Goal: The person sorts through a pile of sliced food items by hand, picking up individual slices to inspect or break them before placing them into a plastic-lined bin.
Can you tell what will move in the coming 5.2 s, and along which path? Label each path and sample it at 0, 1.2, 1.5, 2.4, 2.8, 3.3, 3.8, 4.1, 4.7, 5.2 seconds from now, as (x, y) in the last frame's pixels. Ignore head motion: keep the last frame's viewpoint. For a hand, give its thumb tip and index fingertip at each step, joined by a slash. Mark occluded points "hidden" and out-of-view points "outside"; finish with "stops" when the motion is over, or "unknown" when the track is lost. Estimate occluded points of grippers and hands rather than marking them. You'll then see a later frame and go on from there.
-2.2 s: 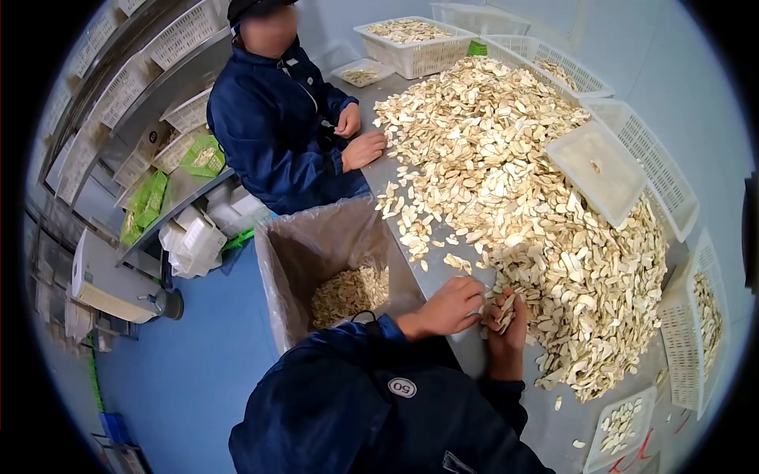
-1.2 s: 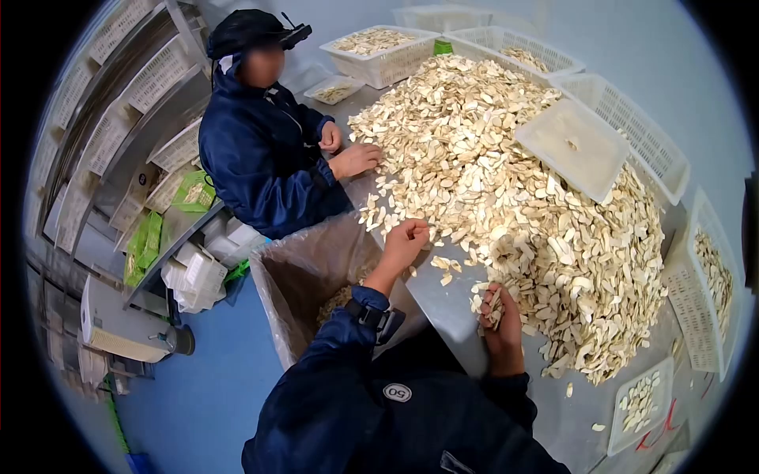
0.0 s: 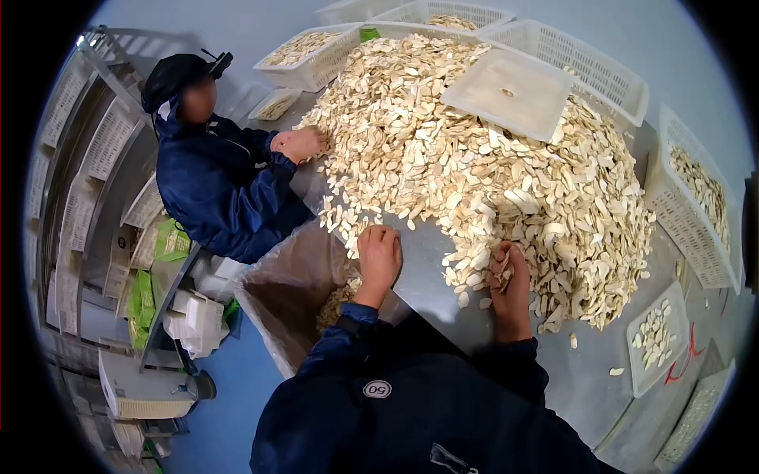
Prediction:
handful of pale dried slices: (504, 273) (506, 273) (501, 274) (483, 267) (485, 267) (487, 269) (482, 270) (482, 270) (478, 270) (474, 270)
left hand: (397, 240)/(397, 236) (468, 167)/(469, 154) (447, 244)/(448, 238) (455, 256)/(457, 243) (461, 262)/(466, 246) (461, 256)/(458, 241) (460, 252)/(463, 243) (462, 256)/(467, 244) (461, 259)/(466, 248) (464, 263)/(467, 255)
right hand: (514, 248)/(504, 245) (516, 251)/(506, 247) (510, 251)/(499, 248) (475, 262)/(473, 257) (475, 263)/(474, 259) (476, 262)/(475, 262) (473, 267)/(479, 259) (474, 268)/(481, 259) (467, 269)/(474, 256) (466, 271)/(471, 256)

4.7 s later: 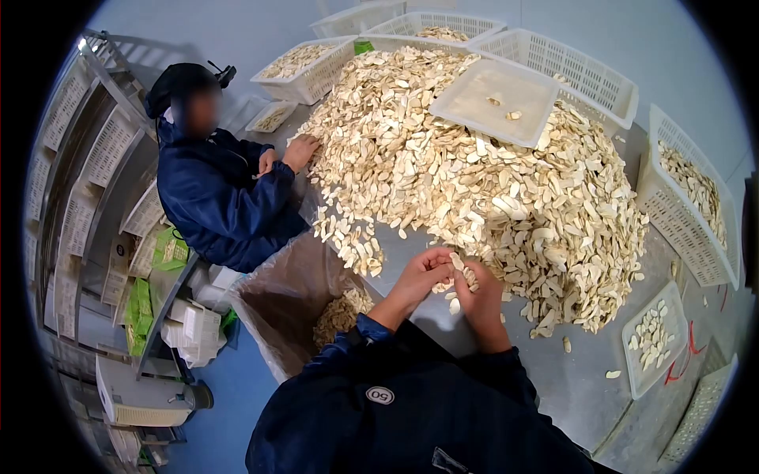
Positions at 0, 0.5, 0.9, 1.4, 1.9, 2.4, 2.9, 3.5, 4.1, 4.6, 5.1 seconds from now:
handful of pale dried slices: (467, 276) (463, 276) (461, 277) (466, 277) (470, 276) (555, 259) hidden hidden hidden hidden hidden
pale dried slice fragment: hidden hidden hidden (442, 261) (433, 253) (419, 255) (410, 260) hidden hidden hidden hidden
left hand: (451, 266)/(455, 255) (453, 270)/(457, 261) (449, 271)/(454, 264) (447, 267)/(452, 261) (438, 260)/(440, 248) (426, 261)/(423, 260) (412, 263)/(404, 267) (435, 261)/(439, 253) (461, 282)/(462, 280) (470, 261)/(468, 249) (433, 261)/(431, 254)
right hand: (456, 275)/(463, 262) (455, 277)/(460, 262) (455, 277)/(456, 264) (457, 273)/(460, 262) (462, 268)/(460, 268) (557, 265)/(557, 261) (647, 292)/(663, 285) (489, 268)/(483, 265) (470, 276)/(467, 274) (510, 264)/(499, 264) (488, 270)/(484, 263)

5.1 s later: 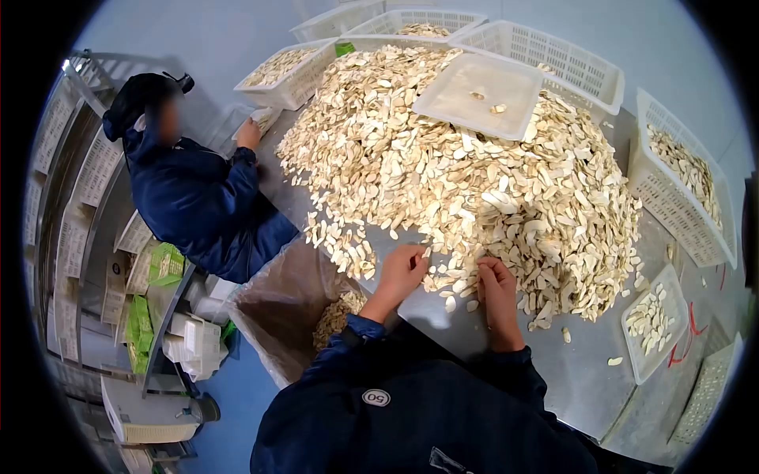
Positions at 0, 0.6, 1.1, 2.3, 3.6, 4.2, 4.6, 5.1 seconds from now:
left hand: (426, 260)/(424, 253) (428, 273)/(426, 266) (437, 270)/(439, 258) (461, 261)/(453, 263) (474, 261)/(465, 262) (469, 258)/(461, 259) (468, 258)/(460, 257) (464, 264)/(459, 247)
right hand: (482, 266)/(477, 259) (462, 282)/(457, 266) (470, 274)/(465, 266) (469, 284)/(470, 280) (492, 267)/(486, 263) stops

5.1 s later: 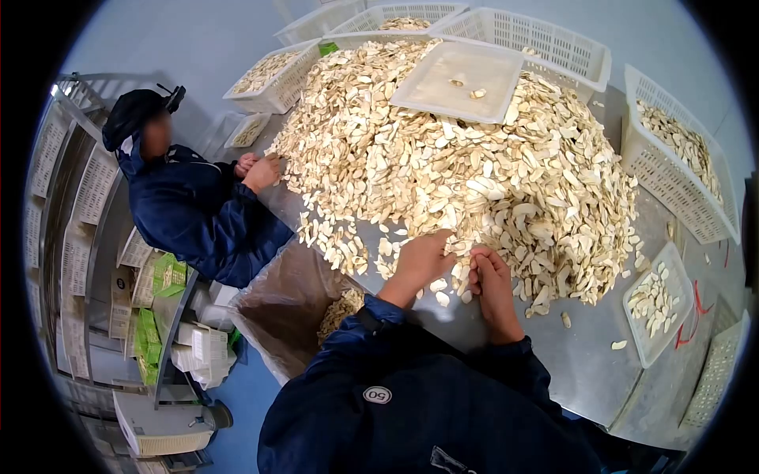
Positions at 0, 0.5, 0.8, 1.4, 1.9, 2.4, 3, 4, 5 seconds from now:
small bunch of pale dried slices: hidden (476, 275) (476, 276) (485, 113) (459, 88) stops
left hand: (454, 253)/(448, 236) (455, 251)/(450, 247) (453, 251)/(449, 255) (412, 262)/(417, 261) (397, 272)/(401, 271) (404, 279)/(408, 276) (388, 270)/(392, 267) (408, 227)/(405, 231) (364, 257)/(364, 253)
right hand: (478, 255)/(472, 253) (477, 256)/(471, 253) (479, 253)/(467, 254) (506, 72)/(475, 77) (373, 388)/(315, 384) outside outside (426, 245)/(428, 232) (420, 246)/(425, 272)

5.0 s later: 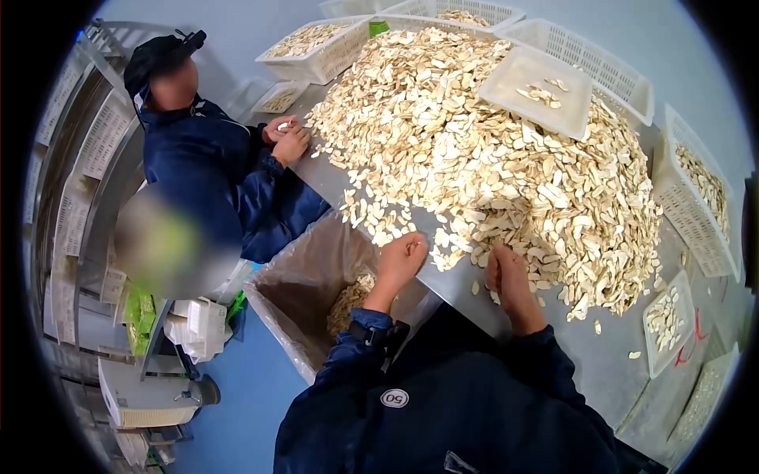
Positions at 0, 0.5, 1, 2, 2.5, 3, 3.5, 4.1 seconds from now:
left hand: (424, 246)/(422, 241) (442, 237)/(439, 232) (465, 249)/(463, 243) (442, 253)/(443, 244) (433, 248)/(431, 235) (438, 230)/(442, 222) (453, 235)/(455, 226) (462, 240)/(461, 228)
right hand: (497, 243)/(498, 268) (491, 260)/(482, 262) (494, 258)/(484, 257) (495, 260)/(488, 257) stops

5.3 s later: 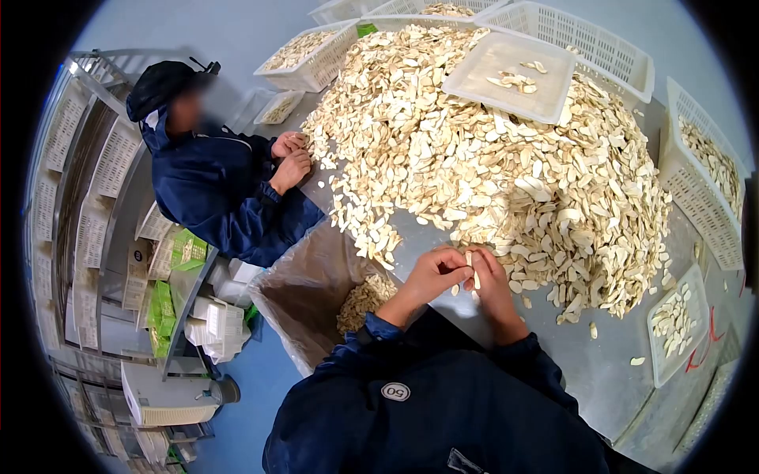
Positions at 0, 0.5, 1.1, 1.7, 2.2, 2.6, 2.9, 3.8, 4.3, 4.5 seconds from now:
left hand: (468, 270)/(468, 271) (423, 208)/(416, 203) (413, 214)/(414, 208) (402, 220)/(401, 216) (394, 220)/(395, 216) (421, 231)/(423, 221) (428, 235)/(432, 228) (454, 219)/(458, 213) (439, 223)/(439, 220) (440, 228)/(438, 219)
right hand: (473, 256)/(464, 251) (474, 259)/(466, 255) (471, 262)/(463, 259) (469, 265)/(461, 261) (468, 267)/(460, 262) (468, 267)/(460, 262) (467, 265)/(460, 262) (467, 262)/(464, 269) (475, 260)/(468, 257) (474, 262)/(469, 257)

